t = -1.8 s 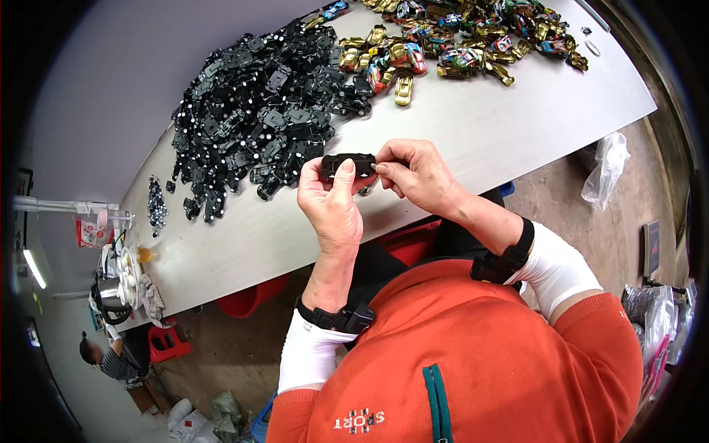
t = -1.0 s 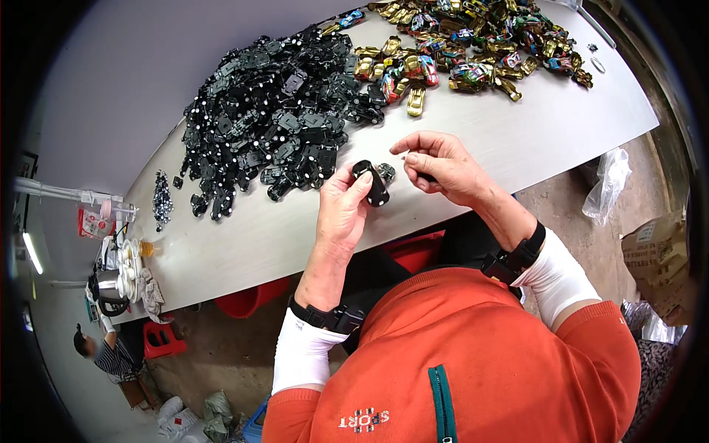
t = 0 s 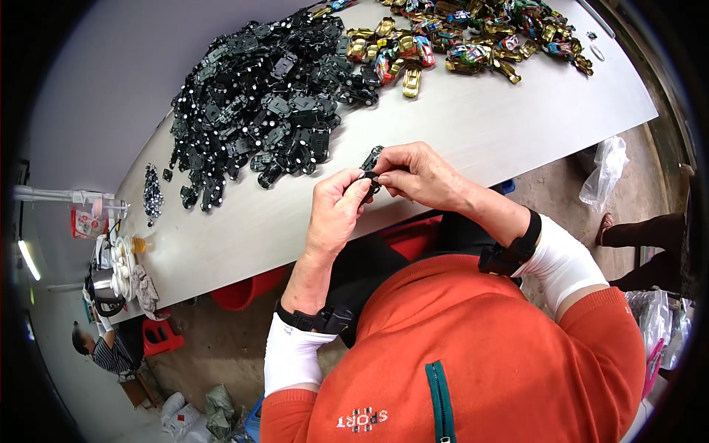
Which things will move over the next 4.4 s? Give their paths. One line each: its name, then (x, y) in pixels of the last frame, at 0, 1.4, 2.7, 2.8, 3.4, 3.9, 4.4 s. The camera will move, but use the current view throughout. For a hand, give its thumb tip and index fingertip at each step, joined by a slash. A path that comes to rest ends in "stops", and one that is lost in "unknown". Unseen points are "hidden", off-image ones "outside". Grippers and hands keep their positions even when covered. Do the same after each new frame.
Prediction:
black toy car chassis: (372, 159) (372, 159) (374, 164) (374, 162) (364, 168) (354, 174) (360, 174)
yellow patterned toy car shell: (411, 82) (412, 82) (428, 126) (428, 126) (428, 126) (409, 125) (412, 124)
left hand: (367, 178)/(375, 180) (414, 233)/(404, 213) (378, 186)/(361, 157) (377, 188)/(360, 158) (358, 175)/(359, 153) (347, 183)/(352, 155) (350, 179)/(356, 159)
right hand: (380, 177)/(380, 183) (420, 103)/(422, 95) (395, 157)/(403, 166) (395, 155)/(403, 164) (415, 164)/(414, 159) (419, 141)/(420, 134) (435, 121)/(409, 124)

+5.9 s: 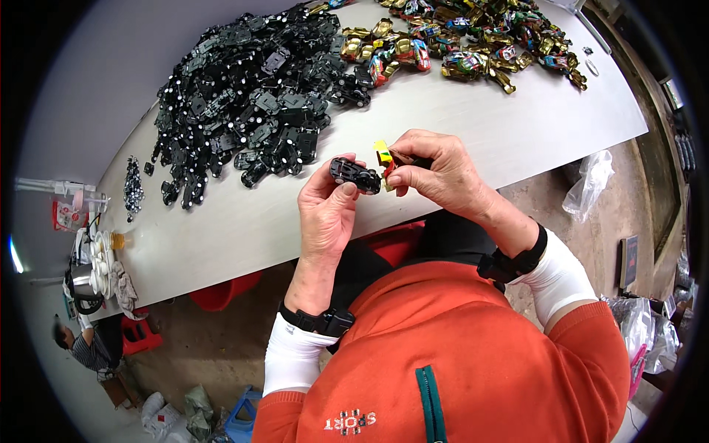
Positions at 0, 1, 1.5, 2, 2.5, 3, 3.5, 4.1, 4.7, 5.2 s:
black toy car chassis: (356, 175) (364, 182) (371, 176) (373, 182) (367, 178) (354, 176) (345, 180) (336, 184) (362, 189) (358, 184)
yellow patterned toy car shell: (384, 162) (367, 176) (377, 170) (375, 174) (365, 170) (349, 170) (344, 176) (352, 171) (382, 179) (380, 174)
left hand: (351, 184)/(348, 155) (376, 196)/(364, 162) (382, 186)/(371, 154) (381, 187)/(371, 157) (371, 182)/(367, 156) (371, 184)/(359, 155) (334, 192)/(338, 156) (342, 185)/(346, 173) (367, 190)/(372, 177) (363, 183)/(365, 180)
right hand: (389, 178)/(385, 163) (386, 190)/(372, 162) (397, 183)/(387, 163) (402, 186)/(377, 148) (381, 196)/(362, 146) (372, 194)/(349, 149) (376, 182)/(378, 195) (398, 167)/(386, 177) (390, 187)/(386, 187) (387, 178)/(378, 179)

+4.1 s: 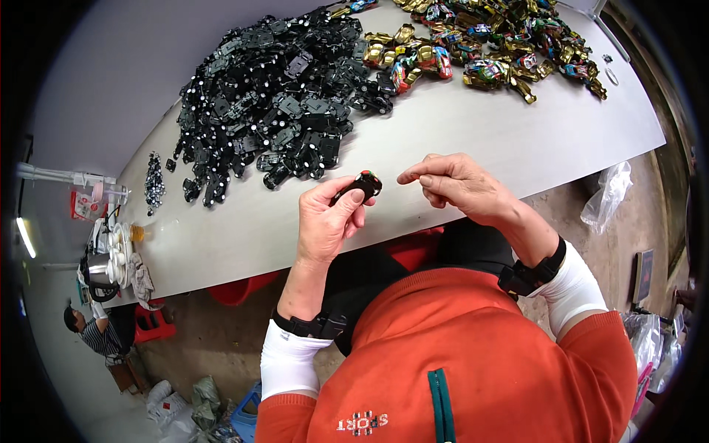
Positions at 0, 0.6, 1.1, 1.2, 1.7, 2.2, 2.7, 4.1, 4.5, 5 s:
black toy car chassis: (356, 190) (381, 197) (377, 192) (377, 192) (377, 196) (365, 201) (373, 204) hidden hidden hidden
yellow patterned toy car shell: (371, 179) (396, 189) (394, 183) (395, 183) (389, 190) (372, 192) (379, 194) hidden hidden hidden
green and gold toy car shell: hidden hidden hidden hidden hidden hidden hidden (482, 83) (479, 79) (411, 123)
left hand: (361, 192)/(366, 180) (385, 198)/(391, 185) (382, 190)/(384, 187) (382, 190)/(384, 187) (386, 197)/(385, 195) (367, 197)/(371, 186) (380, 201)/(383, 191) (394, 219)/(400, 221) (381, 282)/(383, 262) (293, 160)/(299, 139)
right hand: (416, 177)/(405, 185) (408, 195)/(404, 196) (406, 186)/(397, 187) (406, 186)/(397, 183) (401, 190)/(386, 182) (401, 189)/(394, 192) (392, 197)/(395, 194) (510, 101)/(513, 99) (495, 81)/(485, 68) (422, 134)/(413, 119)

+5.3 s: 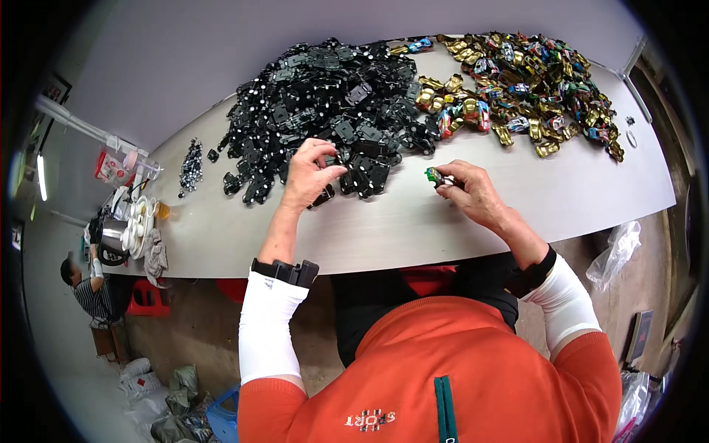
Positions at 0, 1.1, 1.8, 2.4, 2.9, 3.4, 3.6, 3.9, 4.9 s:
green and gold toy car shell: (438, 177) (436, 192) (423, 208) (436, 199) (430, 200) (423, 203) (420, 205) (414, 206) (420, 215)
black toy car chassis: hidden (394, 206) (398, 205) (388, 214) (400, 217) (396, 212) (400, 211) (402, 211) (423, 235)
small dark-handled metal tool: hidden hidden (441, 198) (456, 195) (454, 206) (445, 202) (442, 203) (438, 209) (442, 212)
left hand: (340, 169)/(338, 151) (383, 198)/(403, 190) (402, 220)/(375, 181) (376, 211)/(387, 197) (390, 219)/(396, 194) (391, 215)/(392, 193) (395, 215)/(394, 192) (404, 220)/(400, 194) (423, 220)/(419, 199)
right hand: (444, 189)/(439, 174) (439, 196)/(435, 188) (430, 206)/(422, 209) (440, 203)/(433, 198) (436, 209)/(433, 197) (429, 211)/(427, 205) (427, 215)/(427, 206) (424, 219)/(422, 198) (429, 224)/(422, 194)

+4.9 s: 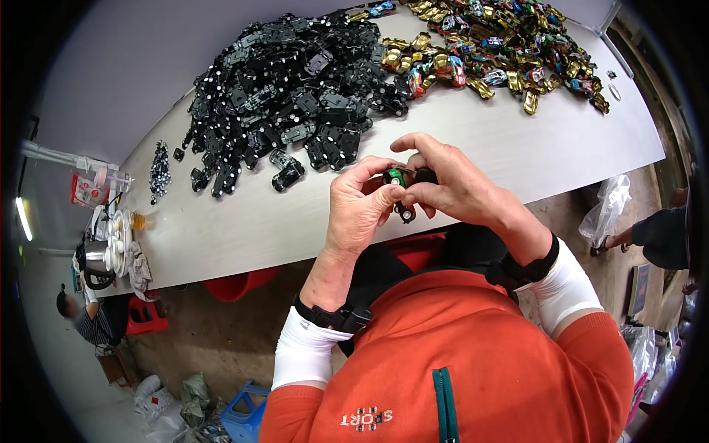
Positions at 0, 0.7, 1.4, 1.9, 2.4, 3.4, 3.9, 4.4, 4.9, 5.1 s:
green and gold toy car shell: (395, 181) (385, 173) (387, 177) (390, 174) (395, 173) (392, 186) (397, 185) (408, 194) hidden hidden
black toy car chassis: (402, 203) (373, 180) (378, 186) (379, 182) (384, 180) (384, 194) (386, 191) (401, 199) hidden hidden
left hand: (400, 185)/(393, 163) (364, 169)/(366, 169) (380, 183)/(386, 177) (389, 181)/(390, 176) (393, 181)/(395, 177) (388, 193)/(394, 188) (390, 185)/(396, 182) (404, 205)/(410, 203) (416, 244)/(413, 222) (405, 284)/(405, 262)
right hand: (407, 189)/(395, 157) (401, 180)/(394, 180) (407, 180)/(399, 185) (403, 178)/(402, 182) (407, 174)/(404, 181) (405, 190)/(404, 193) (409, 181)/(402, 187) (449, 156)/(436, 162) (534, 105)/(544, 115) (520, 101)/(532, 105)

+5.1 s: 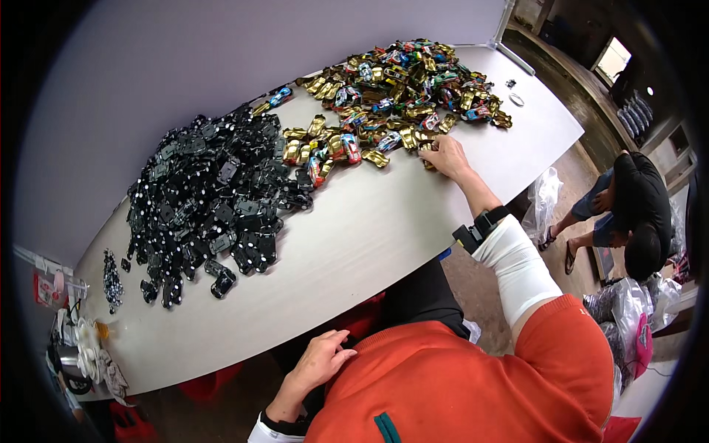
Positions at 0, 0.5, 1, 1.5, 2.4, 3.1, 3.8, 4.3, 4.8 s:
black toy car chassis: (223, 285) (221, 281) (259, 286) (323, 321) (349, 251) (303, 258) (300, 265) (302, 274) (310, 281)
gold patterned toy car shell: (428, 156) (361, 226) (360, 208) (360, 208) (361, 225) (339, 233) (328, 250) (313, 262) (318, 264)
small dark-handled metal tool: hidden hidden hidden hidden hidden (353, 228) (357, 243) (350, 249) (343, 255)
left hand: (353, 352)/(348, 333) (227, 289)/(214, 281) (269, 291)/(257, 275) (317, 322)/(328, 307) (355, 264)/(351, 242) (297, 260)/(302, 237) (304, 267)/(294, 235) (317, 276)/(302, 247) (330, 284)/(316, 254)
right hand: (423, 153)/(436, 152) (373, 218)/(363, 207) (341, 233)/(339, 234) (321, 306)/(316, 302) (373, 212)/(371, 216) (344, 238)/(332, 222) (332, 255)/(325, 239) (323, 273)/(307, 251) (327, 272)/(313, 247)

